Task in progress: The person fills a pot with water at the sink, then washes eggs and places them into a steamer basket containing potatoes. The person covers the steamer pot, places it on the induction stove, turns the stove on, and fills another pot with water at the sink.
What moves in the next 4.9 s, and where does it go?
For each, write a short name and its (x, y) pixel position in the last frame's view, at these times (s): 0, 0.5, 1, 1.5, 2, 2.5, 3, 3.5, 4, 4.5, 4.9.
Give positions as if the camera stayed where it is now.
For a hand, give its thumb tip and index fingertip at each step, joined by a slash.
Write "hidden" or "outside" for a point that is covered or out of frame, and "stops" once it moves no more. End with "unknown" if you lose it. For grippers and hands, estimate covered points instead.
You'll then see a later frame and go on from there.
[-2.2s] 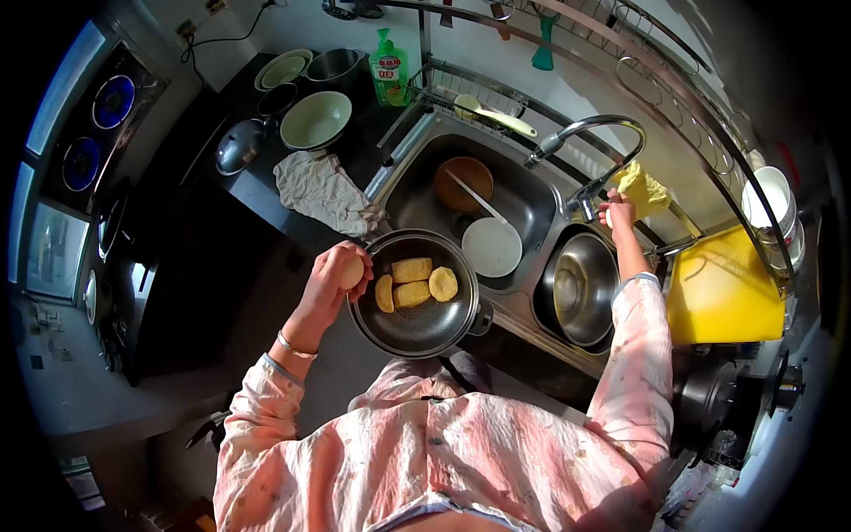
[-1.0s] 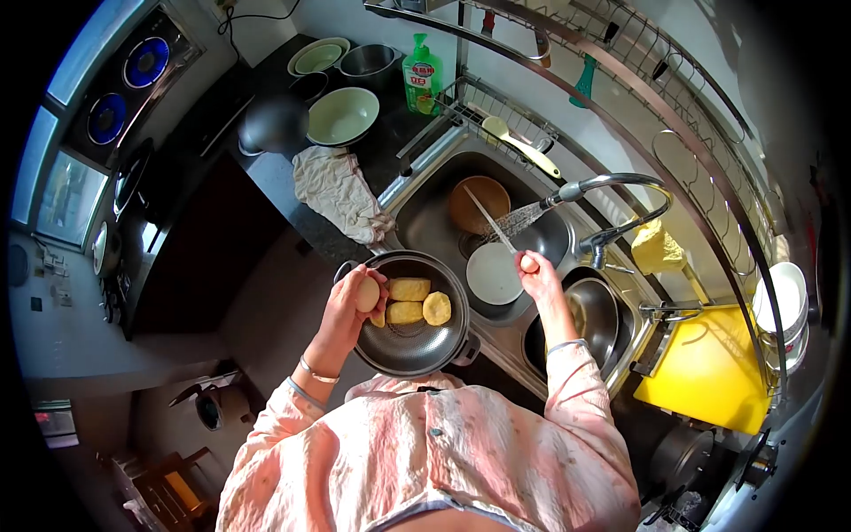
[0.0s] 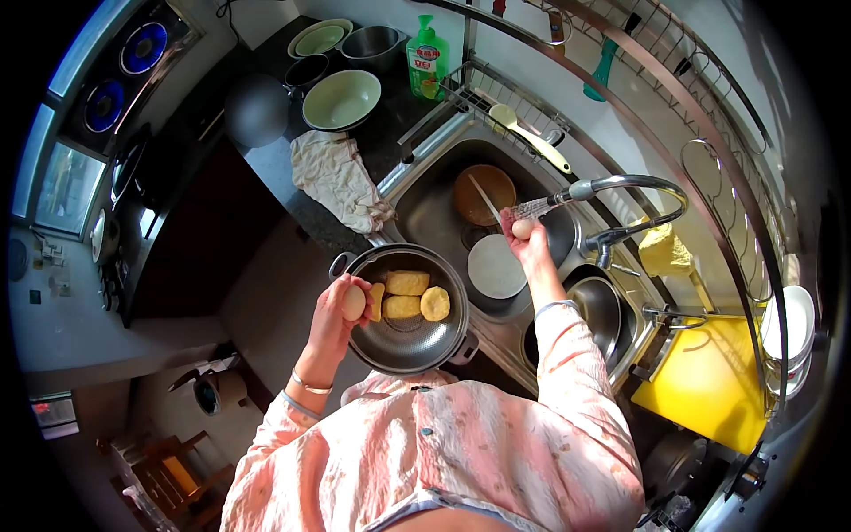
egg: (354, 303) (347, 305) (349, 304) (465, 248) (507, 215) (512, 211) (508, 215) (483, 215) (408, 327) (403, 330) (399, 332)
egg: (523, 229) (517, 223) (520, 218) (542, 245) (569, 282) (564, 281) (561, 281) (531, 232) (519, 254) (421, 342) (422, 337)
left hand: (346, 275)/(366, 289) (345, 279)/(366, 292) (353, 277)/(372, 291) (498, 230)/(496, 244) (534, 204)/(537, 216) (535, 202)/(542, 211) (531, 201)/(538, 211) (509, 201)/(508, 205) (413, 339)/(429, 318) (394, 350)/(398, 345) (393, 348)/(393, 338)
right hand: (524, 213)/(518, 212) (524, 209)/(516, 207) (527, 203)/(521, 203) (558, 225)/(537, 228) (583, 269)/(569, 266) (576, 266)/(563, 264) (572, 267)/(559, 264) (537, 210)/(528, 213) (515, 248)/(514, 244) (431, 349)/(422, 334) (421, 340)/(422, 335)

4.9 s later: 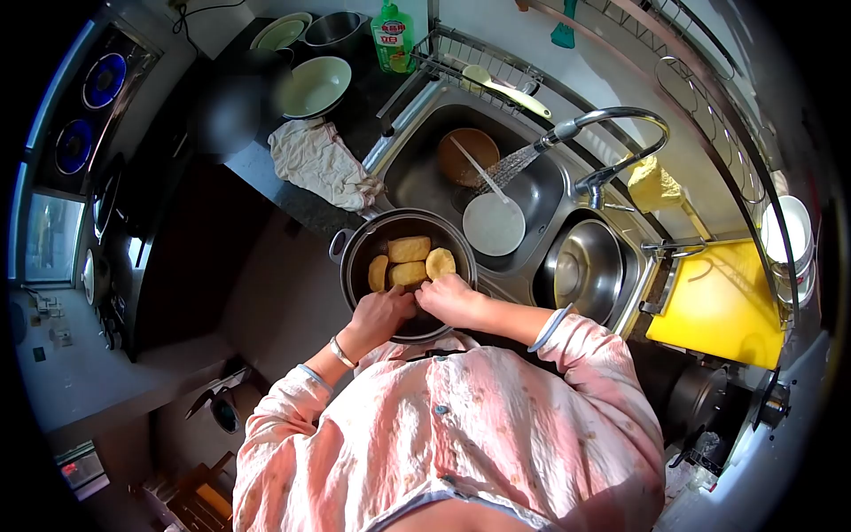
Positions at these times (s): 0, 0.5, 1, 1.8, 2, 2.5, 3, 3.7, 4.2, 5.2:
steamer pot with potatoes: (408, 274) (408, 274) (411, 276) (414, 273) (417, 275) (358, 271) (257, 231) (167, 151) (160, 110) (172, 99)
left hand: (406, 317)/(405, 306) (399, 311)/(401, 289) (365, 256)/(359, 229) (355, 233)/(356, 246) (354, 246)/(353, 255) (256, 286)/(270, 292) (174, 275)/(182, 283) (126, 183)/(130, 184) (129, 133)/(132, 134) (146, 117)/(148, 119)
right hand: (432, 304)/(432, 299) (574, 224)/(585, 206) (608, 179)/(633, 191) (484, 283)/(471, 280) (486, 276)/(476, 276) (389, 227)/(380, 236) (236, 174)/(235, 185) (285, 141)/(283, 153) (232, 135)/(235, 137) (207, 101)/(209, 98)

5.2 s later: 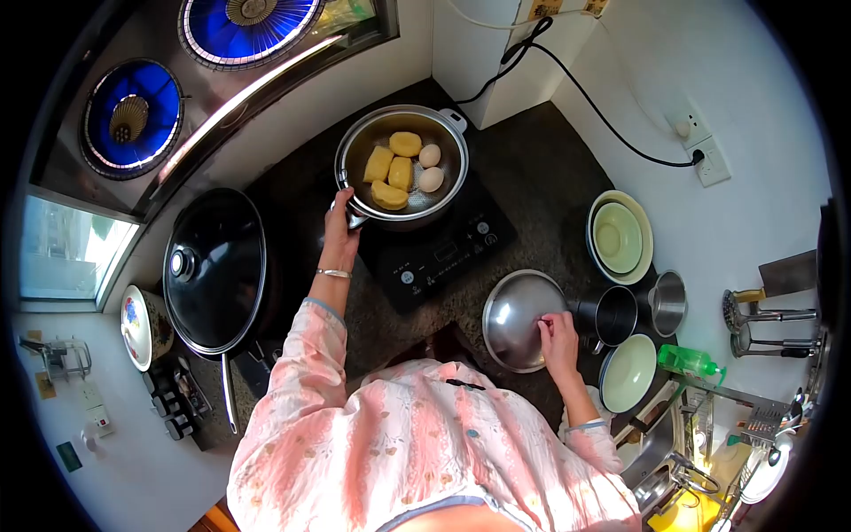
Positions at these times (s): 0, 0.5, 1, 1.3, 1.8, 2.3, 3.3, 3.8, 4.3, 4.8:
steamer pot with potatoes: (402, 165) (378, 162) (402, 176) stops
domed metal steamer lid: (527, 321) (430, 183) (398, 162) stops
left hand: (350, 188)/(352, 192) (325, 180)/(347, 187) (338, 182)/(351, 194) (337, 183)/(350, 192) (343, 183)/(357, 188) (321, 189)/(351, 192) (225, 121)/(230, 122) (261, 143)/(272, 140) (284, 196)/(287, 190) (339, 212)/(344, 217)
right hand: (543, 324)/(547, 320) (441, 163)/(438, 154) (391, 142)/(390, 137) (385, 148)/(382, 141) (414, 155)/(410, 133) (538, 269)/(536, 253) (553, 260)/(554, 244) (696, 193)/(715, 170) (694, 185)/(706, 152) (549, 275)/(569, 238)

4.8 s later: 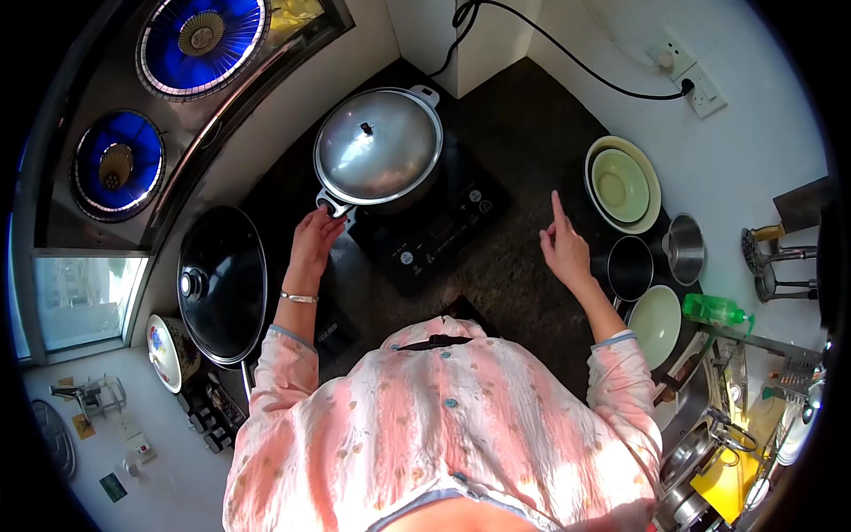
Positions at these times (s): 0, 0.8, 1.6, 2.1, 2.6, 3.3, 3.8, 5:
left hand: (324, 206)/(330, 210) (320, 207)/(323, 208) (318, 244)/(326, 242) (318, 252)/(326, 249) (318, 220)/(323, 219) (319, 254)/(326, 252) (326, 251)/(332, 249) (494, 305)/(501, 311)
right hand: (548, 234)/(561, 192) (507, 257)/(513, 216) (479, 260)/(461, 222) (449, 294)/(420, 266) (454, 302)/(433, 268) (433, 287)/(408, 253) (431, 288)/(409, 254) (625, 394)/(620, 386)

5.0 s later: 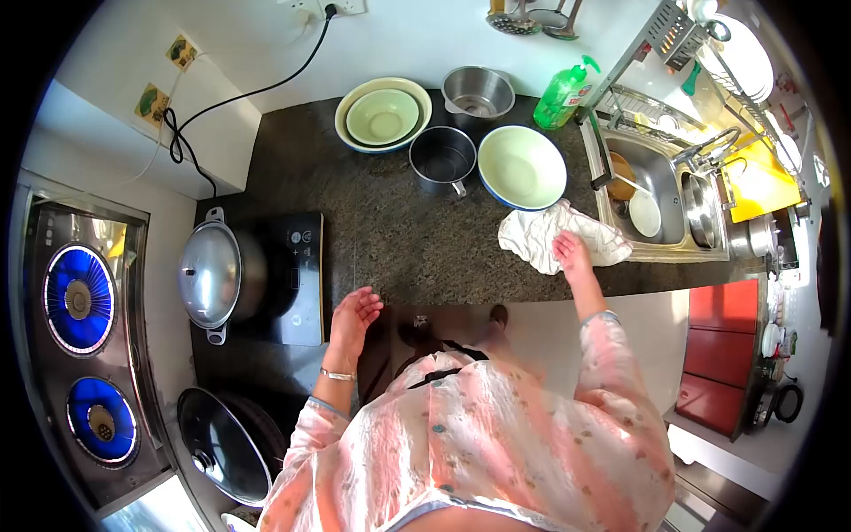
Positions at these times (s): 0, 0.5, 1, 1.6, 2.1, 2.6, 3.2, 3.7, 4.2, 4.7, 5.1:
left hand: (357, 291)/(370, 289) (559, 242)/(563, 247) (554, 236)/(544, 240) (694, 287)/(692, 283) (710, 312)/(708, 308) (679, 268)/(674, 265) (665, 235)/(661, 234) (685, 236)/(681, 236) (708, 239)/(705, 239) (744, 243)/(741, 242) (750, 261)/(746, 259)
right hand: (566, 234)/(558, 233) (592, 253)/(580, 253) (641, 341)/(635, 337) (663, 389)/(657, 385) (683, 397)/(679, 395) (709, 328)/(704, 327) (736, 277)/(730, 275) (765, 243)/(759, 241) (780, 259)/(775, 257) (780, 217)/(776, 213) (768, 184)/(765, 189)

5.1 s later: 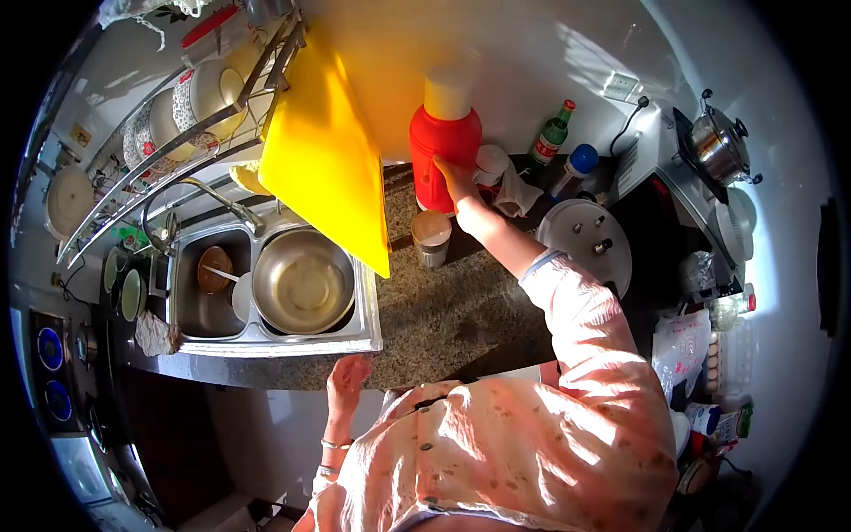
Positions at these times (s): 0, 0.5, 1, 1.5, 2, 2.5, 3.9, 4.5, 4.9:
small steel pot with black handles: (717, 149) (717, 149) (717, 149) (717, 149) (716, 147) (714, 144) (242, 460) (218, 415) (192, 368)
shiny pot lid with black knob: (733, 138) (733, 138) (733, 138) (733, 138) (733, 138) (733, 138) (733, 138) (169, 409) (237, 297)
left hand: (359, 364)/(361, 358) (370, 355)/(372, 350) (368, 354)/(370, 348) (382, 347)/(385, 341) (410, 345)/(410, 342) (410, 338)/(407, 331) (203, 487)/(202, 469) (177, 425)/(178, 413) (151, 377)/(155, 366)
right hand: (440, 153)/(434, 171) (509, 121)/(497, 136) (483, 121)/(480, 140) (486, 124)/(485, 139) (753, 157)/(755, 174) (746, 163)/(743, 161) (231, 447)/(218, 415) (174, 406)/(160, 389) (231, 272)/(231, 268)

